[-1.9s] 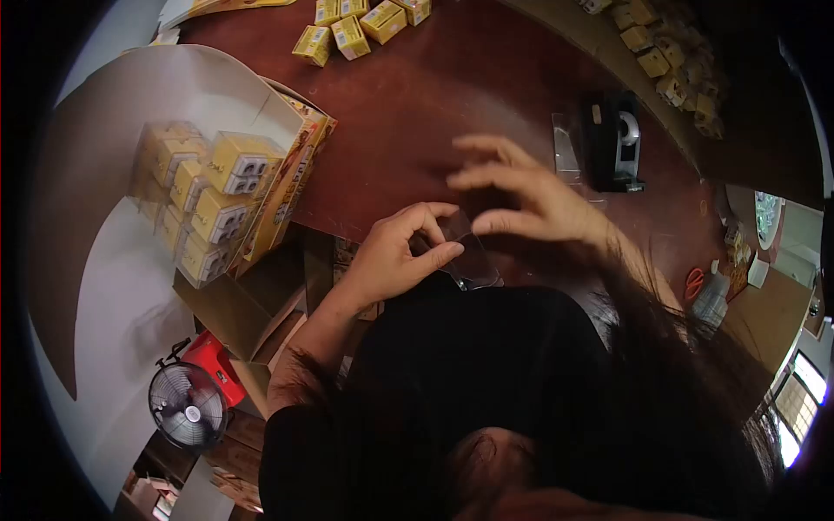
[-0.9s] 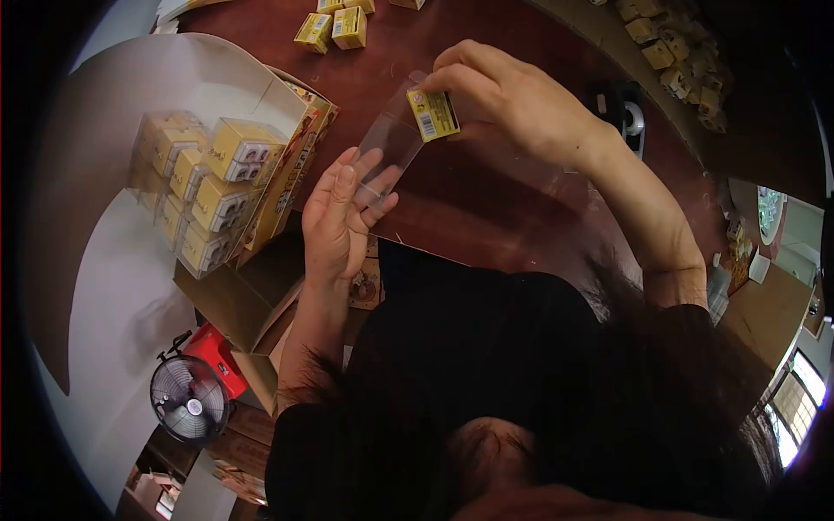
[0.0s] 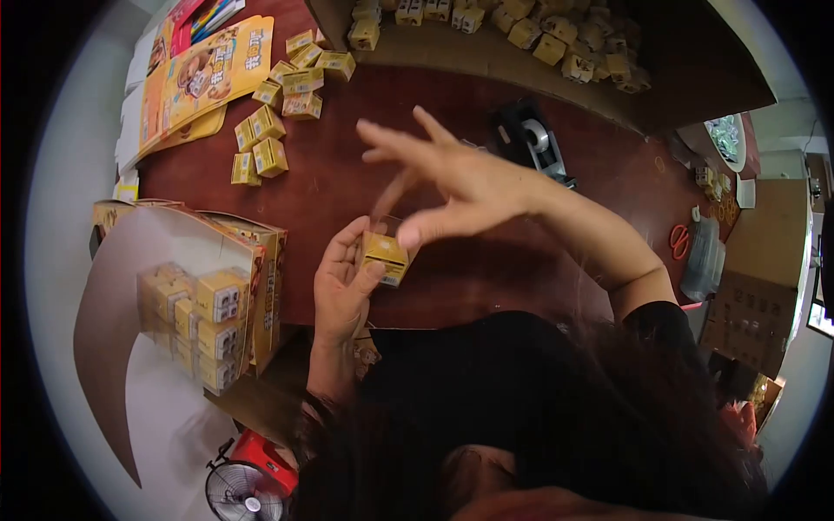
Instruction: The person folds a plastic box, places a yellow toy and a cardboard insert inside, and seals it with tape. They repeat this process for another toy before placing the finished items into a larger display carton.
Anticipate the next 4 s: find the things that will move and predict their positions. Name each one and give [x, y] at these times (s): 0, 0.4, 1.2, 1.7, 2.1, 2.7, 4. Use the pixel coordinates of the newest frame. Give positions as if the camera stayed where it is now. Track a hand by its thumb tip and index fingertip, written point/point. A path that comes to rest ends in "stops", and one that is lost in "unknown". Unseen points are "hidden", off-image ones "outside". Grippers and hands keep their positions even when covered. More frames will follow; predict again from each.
clear plastic box: [387, 250] [401, 227] [421, 287] [429, 286] [437, 278] [416, 221] [399, 189]
yellow cardboard insert: [384, 258] [394, 245] [412, 307] [424, 309] [426, 309] [425, 279] [379, 229]
yellow keychain toy: hidden hidden [436, 255] [425, 249] [444, 270] [422, 250] [405, 187]
left hand: [375, 261]/[363, 217] [383, 248]/[372, 209] [400, 302]/[398, 247] [411, 312]/[411, 252] [415, 314]/[412, 242] [428, 277]/[374, 205] [409, 229]/[361, 179]
right hand: [405, 249]/[366, 128] [400, 19]/outside [477, 265]/[430, 268] [483, 263]/[447, 262] [497, 277]/[451, 278] [453, 263]/[451, 194] unknown

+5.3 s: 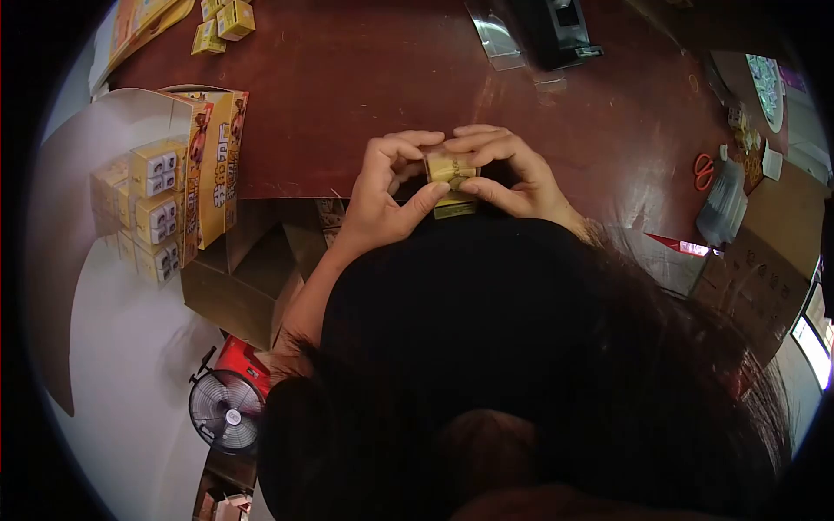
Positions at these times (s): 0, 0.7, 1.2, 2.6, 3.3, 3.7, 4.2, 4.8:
clear plastic box: [452, 182] [460, 194] [461, 195] [437, 49] [435, 45] [435, 44] [431, 47] [433, 52]
yellow cardboard insert: [455, 204] [460, 213] [461, 215] hidden hidden hidden hidden [455, 69]
yellow keychain toy: [451, 168] [458, 177] [457, 183] [437, 47] [435, 45] [435, 43] [429, 44] [417, 38]
left hand: [443, 188]/[431, 154] [448, 186]/[444, 178] [458, 189]/[449, 169] [424, 76]/[432, 57] [424, 75]/[442, 56] [440, 69]/[432, 52] [439, 69]/[415, 30] [427, 50]/[384, 16]
right hand: [460, 200]/[457, 173] [473, 189]/[470, 179] [478, 182]/[472, 171] [585, 78]/[582, 77] [455, 68]/[462, 31] [578, 59]/[601, 47] [583, 63]/[576, 61] [578, 82]/[582, 53]

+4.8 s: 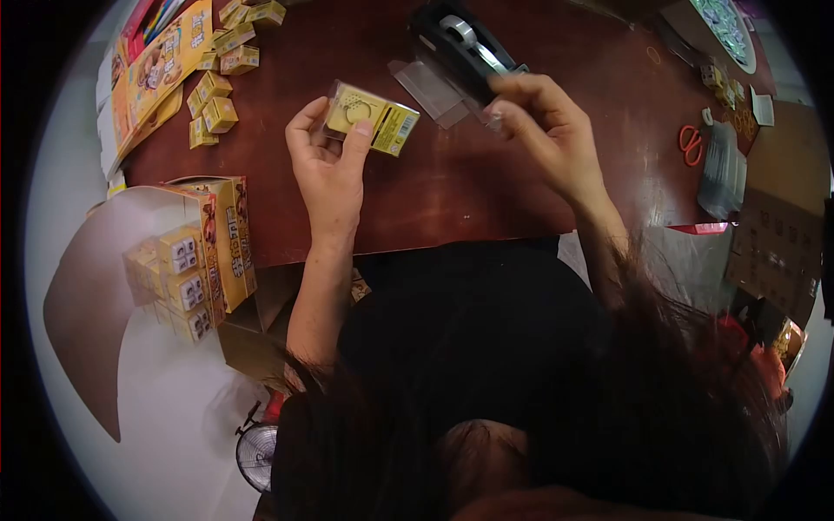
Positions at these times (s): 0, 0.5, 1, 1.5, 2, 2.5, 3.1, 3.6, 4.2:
clear plastic box: [371, 120] [353, 135] [130, 258] hidden hidden hidden hidden hidden hidden
yellow cardboard insert: [395, 129] [379, 142] [140, 243] hidden hidden hidden hidden hidden hidden
yellow keychain toy: [354, 112] [332, 127] [121, 264] hidden hidden hidden hidden hidden hidden
clear plastic box: [427, 90] [427, 90] [427, 90] [427, 90] [427, 90] [420, 86] [412, 89] [407, 172] [373, 202]
left hand: [363, 121]/[325, 99] [338, 133]/[308, 107] [105, 275]/[109, 240] [145, 231]/[145, 250] [330, 144]/[300, 123] [426, 98]/[392, 90] [382, 93]/[384, 77] [424, 211]/[427, 162] [341, 216]/[334, 181]
right hand: [501, 105]/[499, 75] [403, 154]/[404, 86] [170, 233]/[113, 230] [170, 158]/[139, 113] [472, 34]/outside [461, 90]/[422, 42] [435, 94]/[429, 37] [423, 187]/[418, 165] [377, 224]/[346, 155]

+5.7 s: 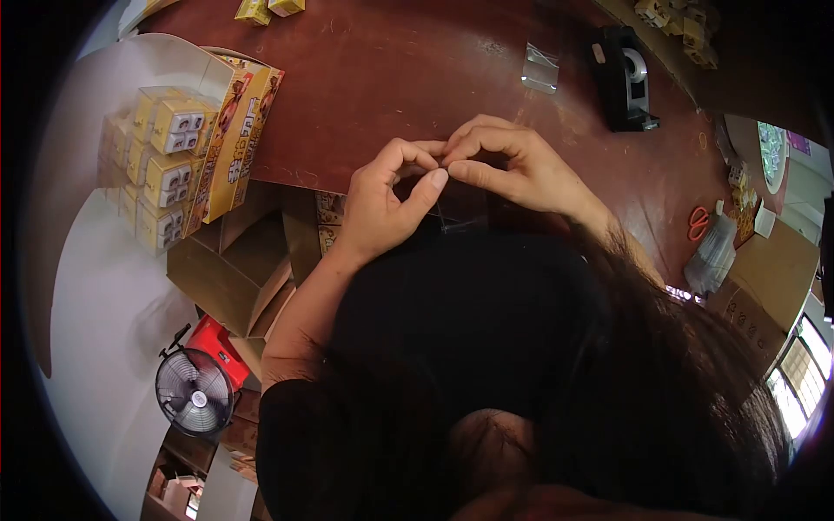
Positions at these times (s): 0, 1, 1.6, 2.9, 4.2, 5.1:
clear plastic box: [461, 198] [312, 96] [351, 49] [355, 70] [510, 85] [506, 215]
yellow cardboard insert: [287, 5] outside [407, 45] [354, 107] [478, 148] [486, 238]
yellow keychain toy: hidden hidden hidden outside [476, 97] [489, 212]
left hand: [442, 175]/[431, 161] [278, 119]/[263, 90] [319, 79]/[303, 52] [343, 100]/[338, 59] [476, 154]/[450, 54] [486, 184]/[483, 170]
right hand: [459, 178]/[453, 164] outside [443, 62]/outside [491, 13]/outside [539, 155]/[548, 50] [506, 190]/[506, 178]

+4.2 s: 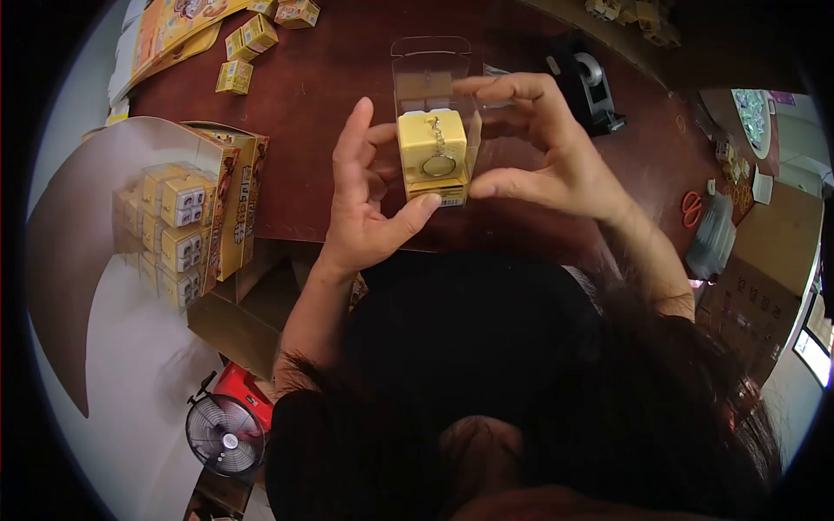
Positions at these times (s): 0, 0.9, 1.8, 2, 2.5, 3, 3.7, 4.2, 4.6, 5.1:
clear plastic box: [434, 143] [473, 245] [491, 116] [492, 124] [492, 125] [489, 125] [476, 117] [490, 100] [499, 113] [408, 159]
yellow cardboard insert: [438, 191] [473, 268] hidden hidden hidden hidden hidden [510, 119] [521, 132] [454, 175]
yellow keychain toy: [431, 143] [469, 242] [474, 108] [475, 118] [477, 121] [478, 123] [461, 114] [456, 85] [465, 95] [405, 132]
left hand: [433, 200]/[396, 112] [458, 220]/[455, 206] [489, 143]/[515, 131] [488, 145]/[510, 135] [482, 145]/[499, 136] [490, 151]/[492, 137] [482, 136]/[460, 95] [494, 101]/[446, 59] [493, 109]/[452, 73] [380, 213]/[353, 93]
right hand: [482, 194]/[476, 91] [476, 222]/[476, 210] [610, 130]/[621, 109] [608, 118]/[603, 114] [614, 132]/[613, 130] [511, 152]/[521, 104] [610, 109]/[602, 111] [610, 141]/[609, 140] [543, 155]/[544, 98] [481, 188]/[465, 161]

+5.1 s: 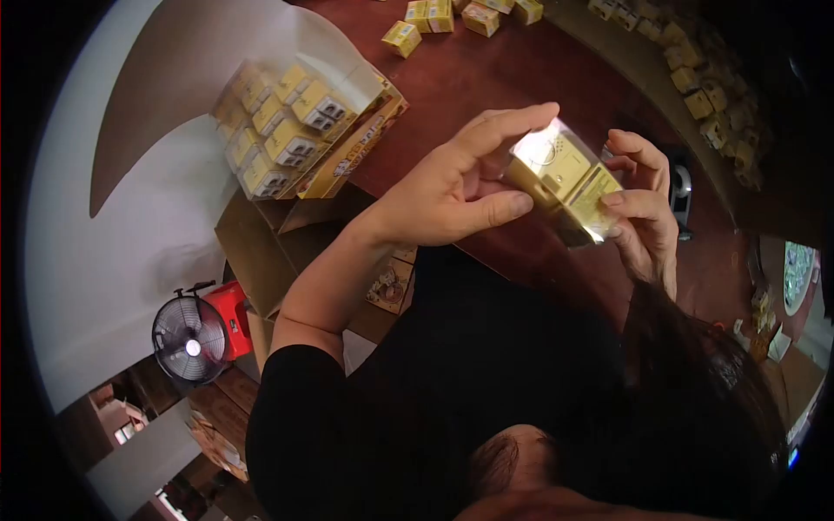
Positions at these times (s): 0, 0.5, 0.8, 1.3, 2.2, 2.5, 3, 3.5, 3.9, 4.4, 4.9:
clear plastic box: [613, 164] [613, 164] [613, 164] [602, 164] [492, 132] [508, 147] [544, 180] [539, 173] [525, 227] [518, 251] [512, 245]
left hand: [524, 208]/[552, 114] [294, 47]/[271, 51] [350, 4]/outside [635, 146]/[608, 126] [485, 91]/[533, 110] [454, 111]/[551, 134] [544, 232]/[563, 161] [550, 195]/[531, 129] [520, 243]/[529, 208] [512, 221]/[512, 211] [513, 226]/[508, 214]
right hand: [598, 228]/[601, 203] [548, 114]/[557, 69] [619, 145]/[640, 100] [617, 141]/[639, 105] [540, 136]/[547, 60] [530, 126]/[556, 63] [572, 166]/[565, 150] [575, 190]/[586, 124] [536, 241]/[537, 205] [528, 233]/[528, 218] [530, 234]/[525, 220]

